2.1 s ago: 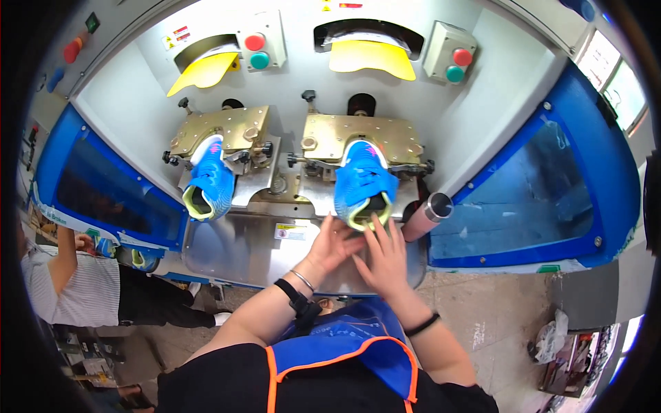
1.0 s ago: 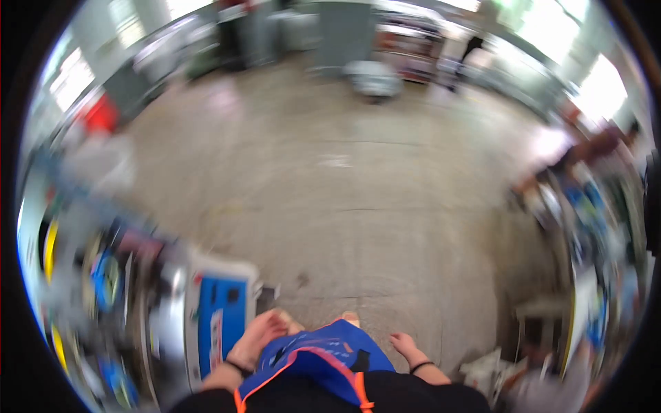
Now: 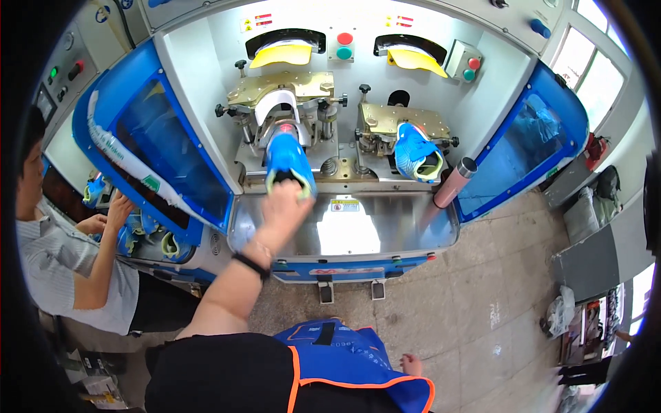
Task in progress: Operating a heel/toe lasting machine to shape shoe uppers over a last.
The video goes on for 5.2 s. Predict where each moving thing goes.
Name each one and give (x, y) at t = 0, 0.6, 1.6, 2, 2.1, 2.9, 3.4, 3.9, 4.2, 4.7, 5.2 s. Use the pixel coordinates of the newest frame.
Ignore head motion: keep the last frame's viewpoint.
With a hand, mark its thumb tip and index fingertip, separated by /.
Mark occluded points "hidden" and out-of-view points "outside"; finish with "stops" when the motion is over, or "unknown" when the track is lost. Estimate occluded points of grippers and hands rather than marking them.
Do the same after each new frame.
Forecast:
blue shoe upper: (288, 165) (459, 352) outside hidden hidden hidden hidden hidden hidden hidden hidden
left hand: (313, 207)/(304, 200) (417, 360)/(426, 353) outside unknown
right hand: (402, 357)/(402, 356) (455, 391)/(451, 380) outside unknown

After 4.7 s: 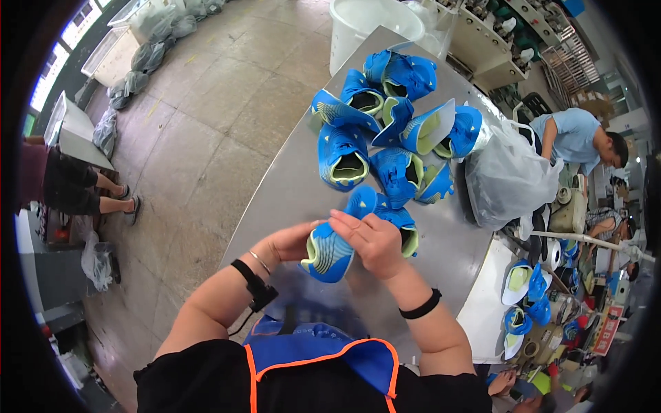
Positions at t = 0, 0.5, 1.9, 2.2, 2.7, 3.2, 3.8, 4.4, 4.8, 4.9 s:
stack of blue shoe uppers: (336, 240) (350, 162) (310, 223) (344, 233) (321, 275) (285, 240) (330, 241) (345, 246) (320, 218) (337, 217)
blue shoe upper: (401, 229) (401, 229) (401, 229) (401, 229) (401, 229) (389, 230) (373, 245) (371, 255) (333, 219) (352, 220)
left hand: (311, 211)/(335, 225) (324, 159)/(319, 159) (312, 250)/(309, 233) (356, 272)/(353, 253) (325, 287)/(319, 271) (280, 246)/(280, 236) (338, 250)/(337, 244) (339, 241)/(343, 241) (319, 227)/(316, 218) (338, 227)/(335, 216)
right hand: (357, 231)/(340, 216) (360, 175)/(361, 176) (375, 244)/(364, 252) (374, 264)/(359, 270) (343, 296)/(333, 291) (393, 266)/(395, 257) (359, 279)/(371, 261) (359, 285)/(366, 273) (372, 236)/(372, 235) (446, 205)/(447, 211)

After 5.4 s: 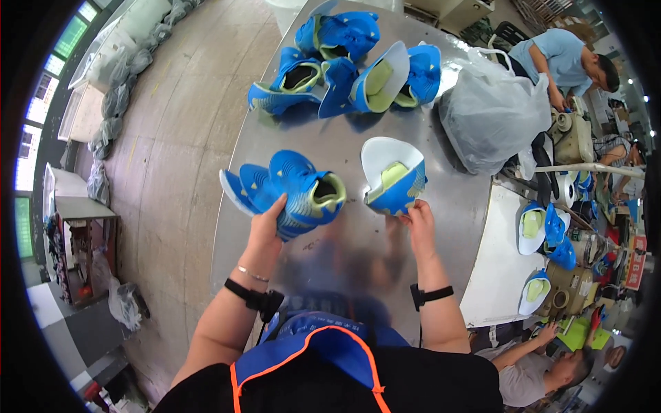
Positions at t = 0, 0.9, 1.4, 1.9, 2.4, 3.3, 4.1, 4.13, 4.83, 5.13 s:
stack of blue shoe uppers: (289, 194) (282, 220) (287, 207) (279, 200) (271, 206) (244, 119) (318, 285) (332, 296) outside outside
blue shoe upper: (393, 178) (302, 224) (309, 211) hidden hidden hidden hidden hidden hidden hidden
blue shoe upper: (378, 81) (378, 81) (386, 82) (335, 210) (292, 206) hidden hidden hidden hidden hidden
bunch of blue shoe uppers: (287, 85) (287, 85) (287, 85) (287, 85) (287, 85) (313, 97) (366, 301) (376, 317) outside outside
left hand: (286, 197)/(287, 195) (279, 224)/(282, 212) (283, 219)/(280, 205) (302, 218)/(295, 202) (269, 219)/(264, 204) (252, 124)/(245, 111) (310, 305)/(326, 281) (318, 314)/(335, 290) outside outside
right hand: (411, 204)/(410, 201) (317, 243)/(312, 221) (369, 109)/(378, 99) (374, 227)/(359, 220) (360, 162)/(360, 133) (329, 85)/(333, 71) (379, 299)/(394, 281) (385, 311)/(404, 294) outside outside

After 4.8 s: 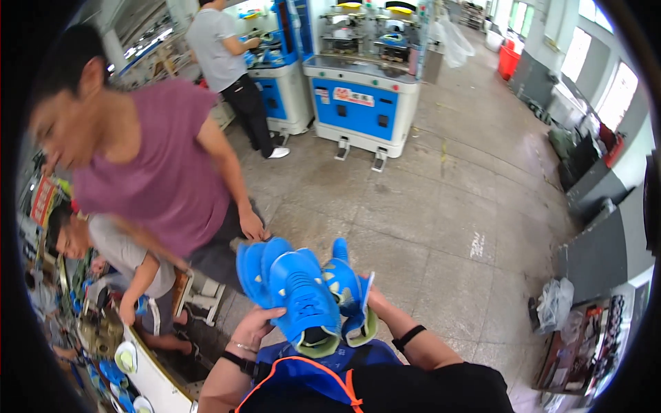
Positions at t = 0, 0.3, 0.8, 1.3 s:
stack of blue shoe uppers: (289, 294) (336, 250) (422, 241) (446, 224)
bunch of blue shoe uppers: (351, 292) (390, 283) (428, 308) (448, 279)
left hand: (284, 312)/(286, 293) (319, 258)/(330, 249) (414, 229)/(410, 238) (437, 210)/(436, 219)
right hand: (351, 289)/(349, 280) (386, 283)/(391, 271) (425, 307)/(439, 310) (448, 280)/(454, 284)

